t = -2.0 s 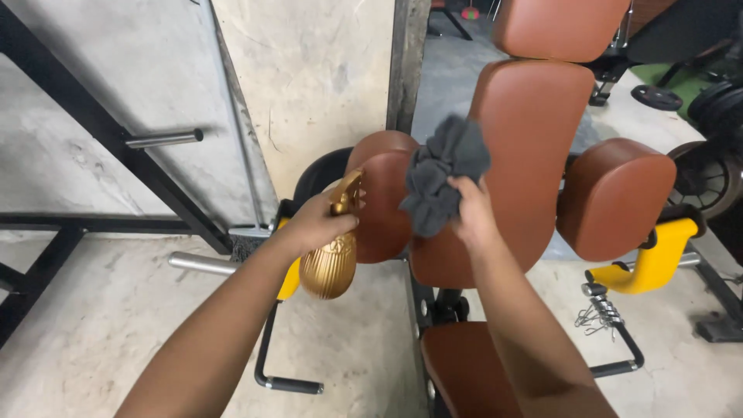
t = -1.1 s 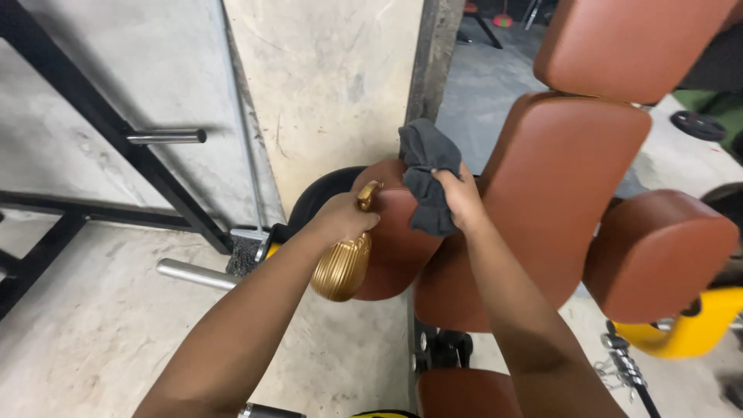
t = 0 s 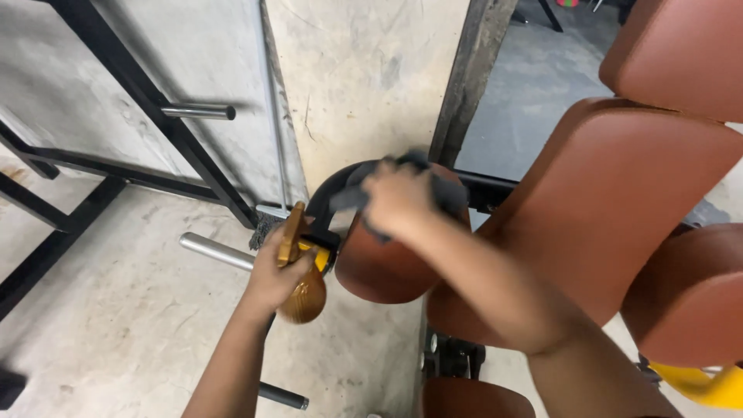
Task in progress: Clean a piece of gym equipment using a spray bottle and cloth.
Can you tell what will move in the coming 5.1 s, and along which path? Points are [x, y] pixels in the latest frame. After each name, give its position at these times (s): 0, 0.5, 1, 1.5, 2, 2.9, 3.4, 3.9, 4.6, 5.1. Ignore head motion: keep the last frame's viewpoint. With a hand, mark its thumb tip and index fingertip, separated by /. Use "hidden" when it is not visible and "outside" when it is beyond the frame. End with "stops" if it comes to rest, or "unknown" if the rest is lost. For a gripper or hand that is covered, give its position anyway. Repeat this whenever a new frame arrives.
gold spray bottle: [300, 273] [346, 261] [328, 281] [290, 293] [260, 310] [321, 285] [271, 295] [285, 314] [318, 292] [321, 282]
dark grey cloth: [401, 192] [415, 203] [408, 237] [412, 203] [395, 230] [472, 253] [409, 216] [357, 279] [393, 283] [390, 206]
left hand: [314, 252]/[307, 218] [359, 249]/[351, 214] [344, 265]/[329, 231] [311, 283]/[298, 240] [283, 297]/[268, 254] [343, 274]/[333, 233] [293, 284]/[279, 242] [304, 303]/[295, 265] [337, 282]/[327, 242] [339, 272]/[328, 231]
right hand: [372, 209]/[370, 191] [395, 243]/[397, 187] [408, 264]/[389, 246] [367, 198]/[381, 175] [343, 238]/[348, 225] [471, 248]/[482, 240] [366, 198]/[371, 171] [368, 302]/[346, 290] [394, 307]/[394, 295] [381, 179]/[395, 161]

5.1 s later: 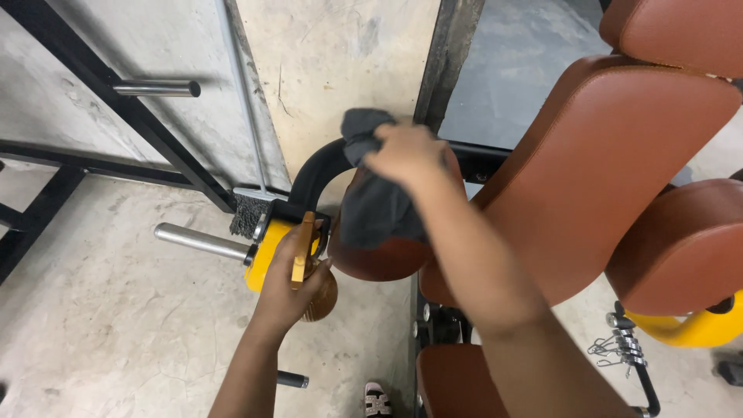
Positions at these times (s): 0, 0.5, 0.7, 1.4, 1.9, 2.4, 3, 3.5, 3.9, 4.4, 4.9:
gold spray bottle: [312, 274] [334, 261] [314, 270] [277, 301] [273, 321] [261, 352] [283, 330] [341, 338] [381, 351] [455, 403] [483, 360]
dark grey cloth: [377, 186] [440, 254] [451, 238] [384, 227] [387, 245] [349, 262] [361, 195] [372, 184] [406, 177] [448, 300] [634, 168]
left hand: [330, 262]/[315, 219] [351, 255]/[337, 215] [332, 260]/[315, 219] [291, 287]/[271, 248] [287, 307]/[272, 269] [277, 340]/[268, 292] [298, 319]/[287, 277] [355, 325]/[339, 281] [392, 337]/[370, 299] [462, 384]/[437, 346] [505, 340]/[486, 297]
right hand: [366, 158]/[380, 137] [475, 220]/[459, 216] [479, 211]/[485, 200] [331, 227]/[334, 210] [407, 258]/[406, 242] [360, 280]/[362, 256] [363, 234]/[359, 209] [369, 196]/[376, 168] [415, 194]/[424, 161] [447, 291]/[444, 275] [629, 194]/[679, 151]

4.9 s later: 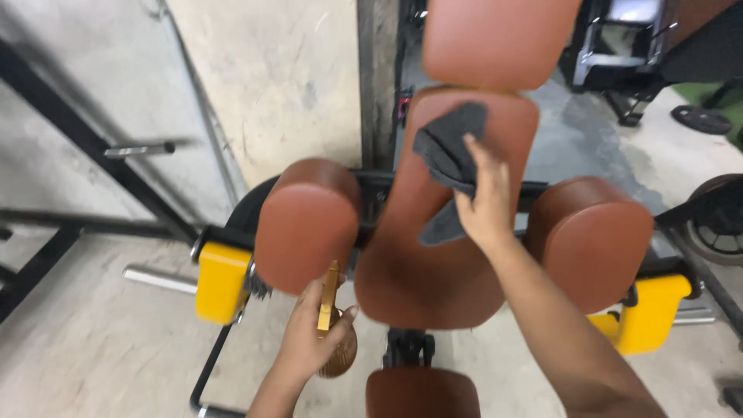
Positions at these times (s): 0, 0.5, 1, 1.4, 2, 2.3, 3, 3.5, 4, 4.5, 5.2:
gold spray bottle: [333, 327] [467, 165] [462, 84] [433, 98] [401, 154] [398, 174] [428, 169] [424, 162] [415, 179] [394, 240] [377, 323]
dark grey cloth: [449, 163] [495, 125] [511, 126] [508, 65] [446, 96] [492, 50] outside [526, 1] [489, 41] [422, 134] [447, 126]
left hand: [353, 310]/[337, 273] [488, 129]/[474, 108] [497, 37]/[478, 27] [454, 48]/[429, 26] [410, 123]/[388, 68] [413, 144]/[395, 102] [427, 144]/[396, 96] [428, 140]/[401, 91] [416, 152]/[394, 113] [391, 216]/[363, 180] [376, 303]/[359, 275]
right hand: [457, 185]/[469, 144] [496, 153]/[503, 113] [515, 132]/[540, 99] [493, 84]/[527, 28] [423, 117]/[405, 83] [466, 90]/[470, 24] outside outside [472, 68]/[499, 7] [407, 162]/[388, 117] [443, 151]/[431, 101]

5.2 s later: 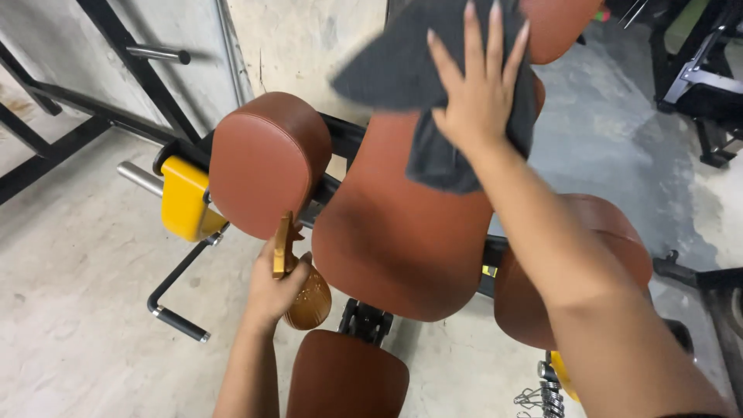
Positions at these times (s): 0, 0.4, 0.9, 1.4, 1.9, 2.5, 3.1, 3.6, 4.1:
gold spray bottle: [300, 281] [281, 291] [282, 300] [327, 293] [367, 284] [320, 318] [284, 337] [291, 347] [329, 348]
dark grey cloth: [441, 87] [369, 173] [320, 263] [403, 220] [426, 188] [382, 279] [356, 210] [375, 284] [454, 195]
left hand: [305, 260]/[297, 227] [291, 271]/[278, 238] [293, 293]/[276, 263] [336, 284]/[320, 247] [376, 278]/[364, 237] [330, 307]/[313, 274] [296, 327]/[276, 293] [300, 342]/[287, 305] [337, 346]/[331, 304]
right hand: [432, 117]/[425, 49] [359, 190]/[340, 153] [322, 277]/[312, 266] [409, 230]/[388, 215] [430, 214]/[414, 179] [390, 287]/[372, 272] [352, 236]/[332, 197] [389, 288]/[376, 281] [465, 217]/[466, 189]

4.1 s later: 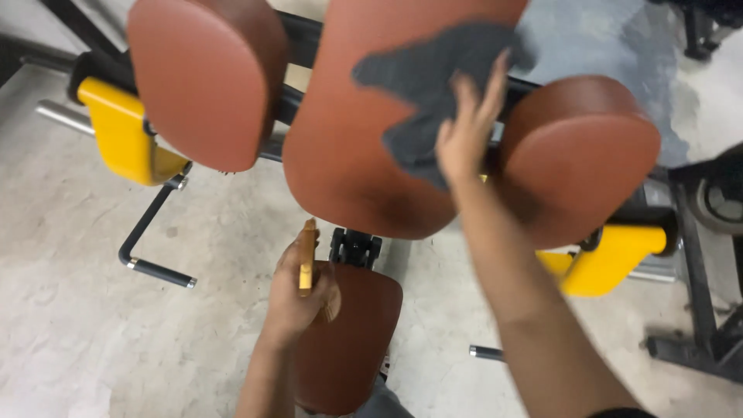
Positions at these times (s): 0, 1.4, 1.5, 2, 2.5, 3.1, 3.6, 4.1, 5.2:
gold spray bottle: [317, 276] [518, 264] [528, 251] [563, 197] [494, 217] [452, 258] [491, 252] [502, 254] [491, 270]
dark grey cloth: [439, 93] [633, 136] [632, 148] [628, 167] [618, 126] [546, 169] [593, 120] [589, 155] [603, 121]
left hand: [325, 273]/[313, 231] [532, 258]/[545, 220] [547, 239]/[555, 205] [610, 153]/[581, 138] [527, 172]/[496, 149] [463, 220]/[439, 199] [507, 216]/[487, 192] [517, 221]/[501, 195] [504, 241]/[486, 211]
right hand: [453, 120]/[453, 83] [614, 172]/[658, 139] [628, 171]/[658, 139] [649, 160]/[643, 145] [568, 161]/[605, 106] [485, 183]/[486, 165] [640, 96]/[619, 85] [546, 188]/[591, 140] [593, 135]/[616, 96]

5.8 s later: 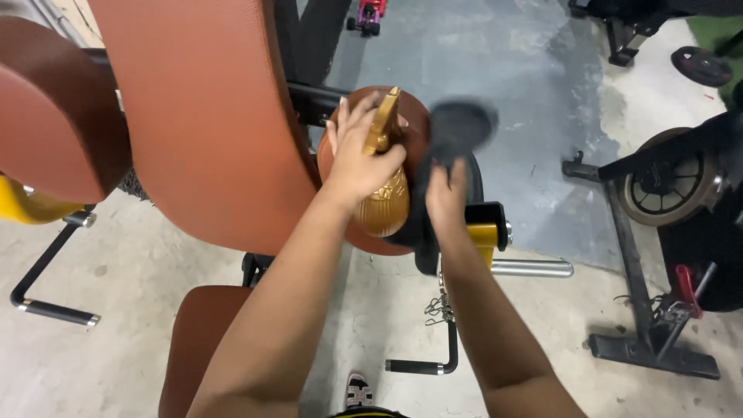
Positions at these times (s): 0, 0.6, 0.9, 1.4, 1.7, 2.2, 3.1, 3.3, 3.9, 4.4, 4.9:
gold spray bottle: [383, 176] [370, 175] [371, 173] [375, 176] [376, 179] [372, 177] [366, 174] [369, 171] [363, 169] [365, 169] [307, 278]
dark grey cloth: [450, 157] [425, 150] [438, 196] [457, 211] [437, 138] [418, 127] [465, 201] [471, 194] [490, 202] [484, 212] [495, 211]
left hand: [398, 154]/[395, 116] [377, 151]/[370, 107] [376, 150]/[382, 119] [378, 154]/[365, 106] [381, 162]/[372, 111] [376, 160]/[378, 121] [369, 145]/[370, 102] [370, 146]/[373, 107] [364, 143]/[356, 98] [366, 146]/[360, 103] [314, 271]/[323, 237]
right hand: [438, 163]/[440, 148] [423, 140]/[425, 117] [444, 199]/[451, 181] [455, 194]/[457, 161] [439, 153]/[430, 116] [413, 142]/[416, 105] [469, 221]/[478, 191] [462, 214]/[480, 192] [508, 198]/[501, 196] [470, 236]/[484, 211] [479, 216]/[499, 208]

